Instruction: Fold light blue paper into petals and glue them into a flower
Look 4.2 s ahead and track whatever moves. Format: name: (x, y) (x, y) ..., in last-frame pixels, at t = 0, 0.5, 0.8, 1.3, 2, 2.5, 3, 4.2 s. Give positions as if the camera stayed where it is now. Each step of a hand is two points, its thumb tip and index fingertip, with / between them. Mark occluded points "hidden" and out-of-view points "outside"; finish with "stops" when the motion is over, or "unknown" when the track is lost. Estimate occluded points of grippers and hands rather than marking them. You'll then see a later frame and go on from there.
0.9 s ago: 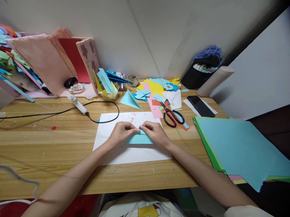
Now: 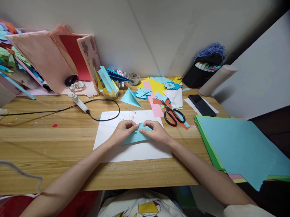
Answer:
light blue folded paper: (137, 135) (137, 136) (138, 135) (141, 141) (141, 142) (140, 143) (140, 143) (142, 138)
left hand: (141, 125)/(138, 131) (140, 126)/(138, 129) (141, 126)/(139, 128) (143, 133)/(140, 135) (142, 131)/(140, 134) (142, 133)/(140, 136) (142, 132)/(140, 136) (140, 128)/(139, 131)

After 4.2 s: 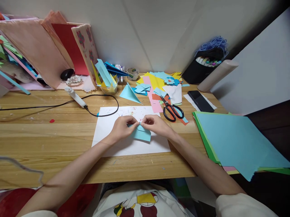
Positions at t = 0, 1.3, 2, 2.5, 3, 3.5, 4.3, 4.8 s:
light blue folded paper: (141, 133) (138, 125) (140, 128) (139, 130) (139, 130) (141, 130) (139, 127) (138, 134)
left hand: (139, 123)/(138, 126) (136, 122)/(138, 118) (136, 121)/(136, 122) (139, 120)/(138, 123) (140, 121)/(138, 123) (139, 125)/(138, 119) (137, 118)/(138, 121) (136, 127)/(136, 127)
right hand: (141, 125)/(142, 127) (142, 120)/(140, 119) (140, 122)/(139, 122) (140, 123)/(139, 123) (139, 122)/(138, 123) (140, 123)/(139, 124) (141, 121)/(141, 122) (139, 126)/(139, 127)

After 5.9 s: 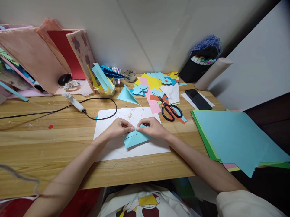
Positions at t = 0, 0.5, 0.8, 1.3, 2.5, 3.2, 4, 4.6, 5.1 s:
light blue folded paper: (136, 137) (136, 139) (134, 139) (135, 133) (139, 128) (139, 138) (140, 140) (140, 140) (140, 136)
left hand: (135, 130)/(134, 131) (136, 131)/(134, 134) (134, 130)/(133, 132) (136, 125)/(133, 128) (135, 121)/(134, 124) (137, 127)/(137, 130) stops
right hand: (137, 129)/(137, 130) (137, 131)/(137, 130) (137, 130)/(137, 130) (138, 126)/(138, 126) (142, 119)/(139, 123) (142, 131)/(141, 132) (142, 132)/(141, 132) (142, 131)/(141, 133) (142, 129)/(141, 132)

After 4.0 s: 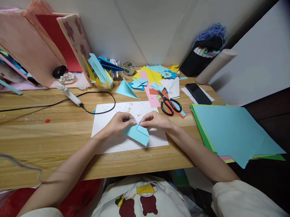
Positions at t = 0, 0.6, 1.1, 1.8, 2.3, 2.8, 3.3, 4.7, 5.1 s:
light blue folded paper: (138, 134) (138, 133) (138, 130) (138, 130) (138, 128) (136, 131) (133, 117) (140, 130) (142, 130)
left hand: (137, 122)/(135, 125) (136, 122)/(135, 124) (136, 121)/(134, 123) (136, 121)/(135, 122) (136, 120)/(134, 121) (137, 125)/(134, 125) (134, 113)/(131, 114) (136, 114)/(137, 120) (138, 118)/(137, 119)
right hand: (141, 126)/(140, 126) (140, 124)/(140, 126) (140, 123)/(140, 126) (141, 123)/(139, 124) (139, 119)/(140, 122) (137, 123)/(139, 127) (140, 114)/(141, 115) (140, 117)/(135, 114) (141, 120)/(133, 115)

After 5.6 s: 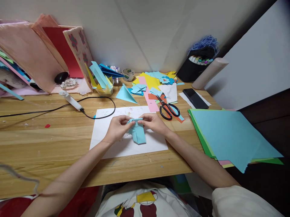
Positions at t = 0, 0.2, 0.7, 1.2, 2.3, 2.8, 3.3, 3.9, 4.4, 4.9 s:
light blue folded paper: (137, 131) (137, 132) (134, 131) (133, 137) (131, 117) (137, 118) (137, 119) (134, 113) (132, 116) (135, 112)
left hand: (137, 123)/(135, 122) (138, 123)/(135, 121) (137, 124)/(133, 126) (138, 129)/(133, 131) (136, 121)/(135, 121) (137, 120)/(139, 124) (137, 120)/(139, 125) (131, 115)/(136, 119) (131, 116)/(129, 125) (135, 119)/(139, 120)
right hand: (138, 123)/(137, 122) (138, 123)/(137, 123) (138, 121)/(138, 125) (137, 126)/(138, 129) (142, 114)/(143, 121) (140, 115)/(139, 111) (141, 115)/(139, 109) (136, 122)/(137, 119) (137, 128)/(132, 131) (138, 120)/(138, 120)

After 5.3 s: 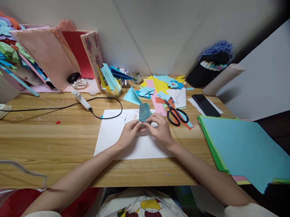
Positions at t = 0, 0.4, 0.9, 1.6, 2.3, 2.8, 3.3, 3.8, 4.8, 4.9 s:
light blue folded paper: (144, 113) (143, 114) (144, 115) (141, 115) (142, 115) (141, 118) (145, 124) (144, 128) stops
left hand: (144, 123)/(147, 125) (144, 122)/(147, 122) (146, 123)/(148, 123) (143, 121)/(144, 122) (148, 125)/(147, 121) (143, 121)/(146, 124) (146, 126)/(148, 131) (146, 128)/(147, 132) (144, 125)/(140, 132) (144, 126)/(141, 134)
right hand: (145, 123)/(145, 125) (146, 121)/(146, 122) (146, 121)/(147, 124) (144, 121)/(151, 126) (146, 119)/(150, 124) (148, 117)/(148, 122) (149, 119)/(145, 114) (152, 125)/(143, 122) (152, 128)/(142, 123) (150, 126)/(144, 119)

